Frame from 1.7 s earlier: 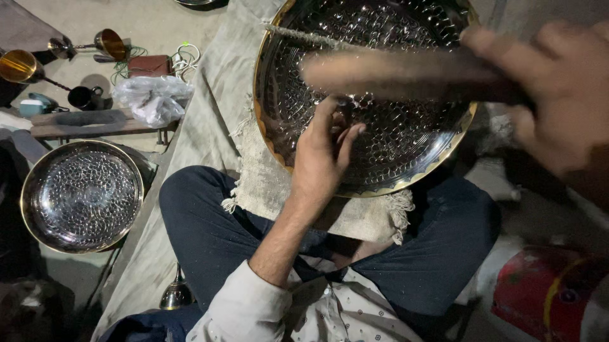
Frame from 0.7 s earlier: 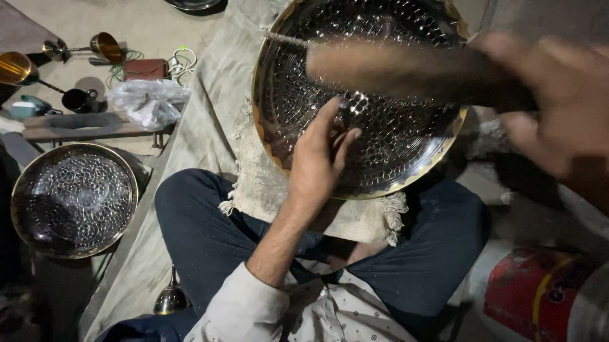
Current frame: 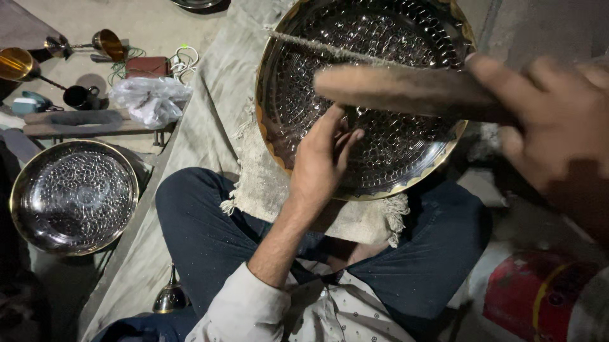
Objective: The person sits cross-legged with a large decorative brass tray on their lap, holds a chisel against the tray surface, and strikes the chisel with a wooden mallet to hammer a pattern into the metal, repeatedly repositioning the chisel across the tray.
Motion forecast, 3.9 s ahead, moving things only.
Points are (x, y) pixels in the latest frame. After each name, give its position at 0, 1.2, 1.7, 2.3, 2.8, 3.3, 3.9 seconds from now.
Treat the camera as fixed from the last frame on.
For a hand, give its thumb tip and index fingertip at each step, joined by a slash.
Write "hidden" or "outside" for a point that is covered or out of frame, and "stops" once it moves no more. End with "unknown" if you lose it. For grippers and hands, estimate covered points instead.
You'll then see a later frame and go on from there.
wooden mallet stick: (423, 92) (433, 70) (447, 97) (415, 79) (414, 85) (411, 62) (438, 79)
left hand: (358, 134)/(347, 104) (359, 131)/(342, 101) (357, 126)/(336, 94) (356, 128)/(329, 93) (353, 131)/(338, 98) (357, 124)/(343, 93) (359, 128)/(340, 93)
right hand: (496, 127)/(483, 61) (523, 120)/(496, 62) (523, 108)/(496, 65) (512, 107)/(484, 40) (499, 109)/(465, 40) (504, 108)/(475, 45) (523, 121)/(483, 36)

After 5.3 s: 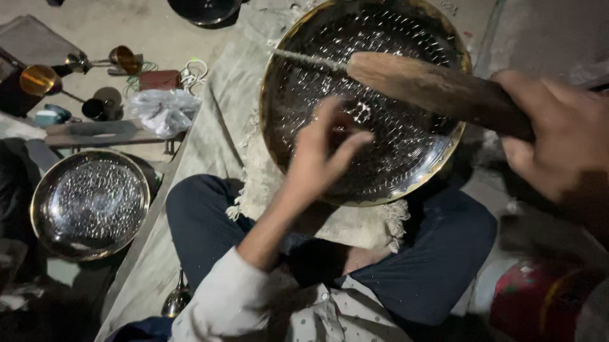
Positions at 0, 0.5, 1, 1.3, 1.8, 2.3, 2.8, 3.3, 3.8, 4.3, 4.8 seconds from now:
wooden mallet stick: (442, 92) (439, 118) (441, 67) (432, 91) (433, 104) (438, 108) (456, 100) (471, 110) (535, 102) (456, 95) (438, 111)
small metal chisel: (343, 119) (354, 119) (358, 118) (357, 118) (356, 126) (358, 129) (368, 122) (361, 116) (369, 128) stops
left hand: (367, 139)/(345, 97) (364, 142)/(352, 107) (370, 141)/(357, 107) (369, 143)/(356, 107) (371, 143)/(360, 118) (375, 144)/(366, 113) (375, 147)/(365, 112) (374, 149)/(361, 108) (373, 155)/(367, 116) stops
right hand: (513, 145)/(498, 93) (500, 157)/(484, 100) (512, 124)/(484, 67) (494, 136)/(475, 72) (512, 135)/(493, 86) (508, 137)/(508, 82) (524, 136)/(522, 89) (523, 148)/(515, 107) (498, 147)/(496, 106) (476, 151)/(488, 106) (471, 142)/(481, 101)

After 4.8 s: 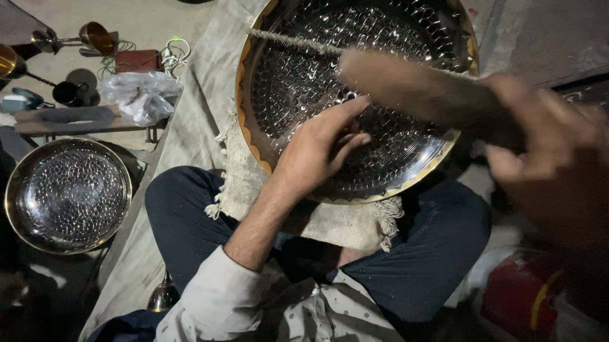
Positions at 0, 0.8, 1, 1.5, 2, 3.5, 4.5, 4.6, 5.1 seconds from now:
wooden mallet stick: (438, 98) (472, 89) (504, 93) (461, 131) (545, 186) (468, 140) (466, 171) (537, 189) (486, 202)
small metal chisel: (364, 113) (364, 114) (361, 118) (373, 122) (379, 132) (387, 133) (393, 144) (399, 149) (395, 154)
left hand: (367, 141)/(365, 99) (365, 142)/(370, 101) (364, 142)/(360, 100) (368, 146)/(378, 107) (372, 155)/(392, 117) (376, 149)/(397, 117) (379, 156)/(407, 133) (381, 158)/(410, 134) (377, 168)/(403, 144)
right hand: (471, 131)/(484, 87) (504, 146)/(505, 104) (502, 149)/(518, 97) (509, 189)/(514, 145) (460, 200)/(494, 175) (453, 181)/(472, 171) (459, 204)/(482, 205) (460, 213)/(491, 200) (422, 245)/(443, 240)

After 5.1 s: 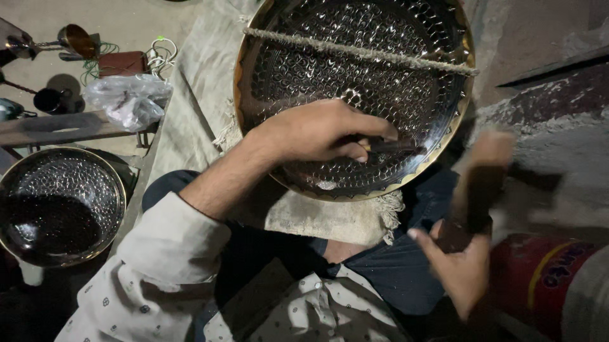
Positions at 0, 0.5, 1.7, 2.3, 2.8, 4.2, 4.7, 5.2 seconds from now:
wooden mallet stick: (478, 188) (481, 180) (447, 174) (451, 186) (501, 221) (439, 216) (466, 222) (495, 250)
small metal chisel: (390, 146) (390, 144) (394, 148) (396, 150) (397, 166) (398, 168) (401, 169) (403, 174)
left hand: (373, 161)/(398, 137) (375, 158)/(401, 134) (376, 160)/(405, 138) (377, 164)/(409, 140) (373, 172)/(409, 165) (371, 173)/(406, 163) (373, 176)/(412, 164) (373, 178)/(411, 171)
right hand: (418, 233)/(438, 227) (442, 211)/(462, 198) (432, 211)/(454, 200) (437, 225)/(458, 213) (427, 229)/(442, 234) (411, 251)/(467, 235) (409, 249)/(455, 231) (416, 258)/(435, 253)

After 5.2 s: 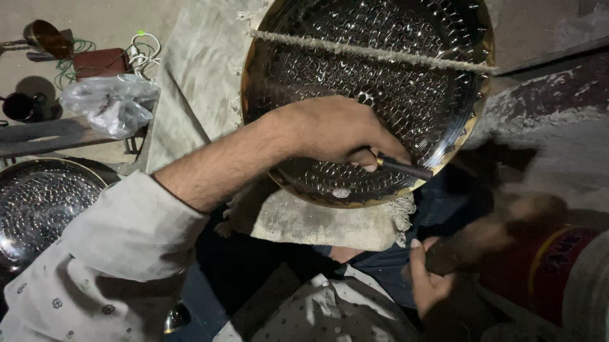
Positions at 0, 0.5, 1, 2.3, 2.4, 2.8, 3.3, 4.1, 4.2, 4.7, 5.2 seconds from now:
wooden mallet stick: (490, 236) (440, 218) (448, 223) (452, 207) (471, 213) (496, 221) (464, 205) (460, 204) (446, 201) (481, 185) (438, 179)
small metal chisel: (403, 168) (401, 170) (394, 163) (396, 165) (396, 165) (398, 164) (398, 162) (387, 146) (382, 151) (387, 153) (388, 153)
left hand: (373, 174)/(412, 165) (374, 173)/(406, 167) (368, 176)/(402, 155) (369, 175)/(404, 155) (370, 175)/(404, 157) (371, 174)/(406, 159) (370, 174)/(404, 153) (365, 168)/(392, 142) (361, 170)/(390, 145) (365, 171)/(398, 144) (363, 170)/(397, 145)
right hand: (414, 247)/(432, 242) (415, 249)/(443, 235) (406, 259)/(450, 231) (417, 237)/(454, 220) (416, 238)/(433, 230) (419, 239)/(441, 232) (424, 240)/(440, 236) (416, 247)/(455, 216) (413, 245)/(449, 213) (429, 217)/(453, 204) (426, 217)/(448, 204)

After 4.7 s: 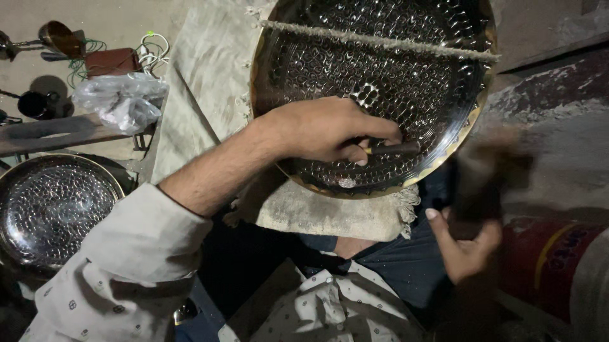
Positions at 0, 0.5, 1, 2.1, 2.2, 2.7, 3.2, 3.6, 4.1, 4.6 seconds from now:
wooden mallet stick: (485, 182) (442, 177) (485, 194) (442, 177) (463, 177) (457, 152) (482, 132) (429, 141) (428, 150) (483, 153)
small metal chisel: (391, 149) (392, 150) (393, 150) (393, 145) (391, 128) (380, 138) stops
left hand: (369, 167)/(402, 140) (367, 167)/(401, 142) (369, 167)/(405, 142) (374, 163)/(407, 138) (374, 149)/(398, 122) (359, 160)/(386, 131) (360, 155)/(382, 131) (360, 157)/(387, 128) (359, 158)/(387, 131) (363, 157)/(390, 134)
right hand: (433, 215)/(457, 202) (431, 215)/(453, 202) (427, 221)/(453, 209) (437, 219)/(453, 220) (432, 219)/(450, 220) (429, 200)/(448, 196) (423, 179)/(441, 172) (431, 183)/(451, 168) (428, 189)/(458, 168) (431, 192)/(450, 173)

